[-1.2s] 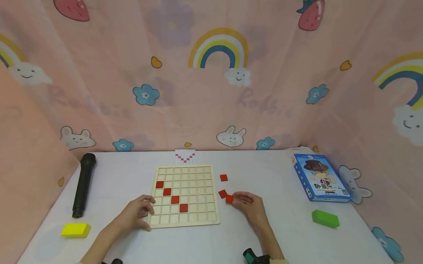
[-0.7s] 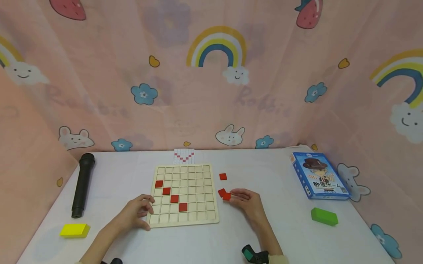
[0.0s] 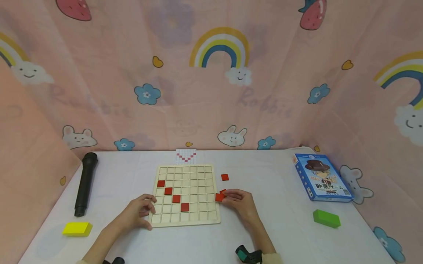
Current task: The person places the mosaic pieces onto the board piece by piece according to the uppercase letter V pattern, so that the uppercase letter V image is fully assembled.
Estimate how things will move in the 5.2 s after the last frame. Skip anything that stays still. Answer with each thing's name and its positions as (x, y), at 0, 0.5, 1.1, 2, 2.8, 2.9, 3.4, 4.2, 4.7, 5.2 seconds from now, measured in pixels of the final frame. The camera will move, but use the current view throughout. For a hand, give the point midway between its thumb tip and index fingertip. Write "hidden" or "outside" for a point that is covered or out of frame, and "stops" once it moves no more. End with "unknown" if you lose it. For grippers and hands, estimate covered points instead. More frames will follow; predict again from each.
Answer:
red square mosaic tile: (219, 197) (211, 197) (200, 198) (194, 198) stops
red square mosaic tile: (223, 192) hidden hidden hidden (224, 193) (223, 193) (224, 190) (216, 189) (211, 188) (205, 189)
right hand: (229, 195) (220, 194) (209, 195) (210, 192) (232, 190) (231, 191) (232, 188) (225, 186) (219, 185) (213, 186)

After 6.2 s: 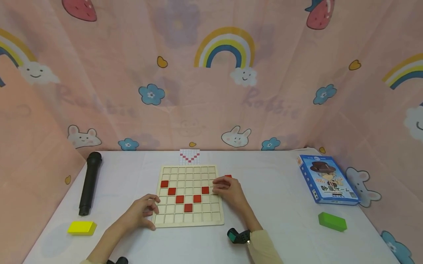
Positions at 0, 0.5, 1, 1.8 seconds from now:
right hand: (219, 186) (237, 180) (238, 177) (240, 175)

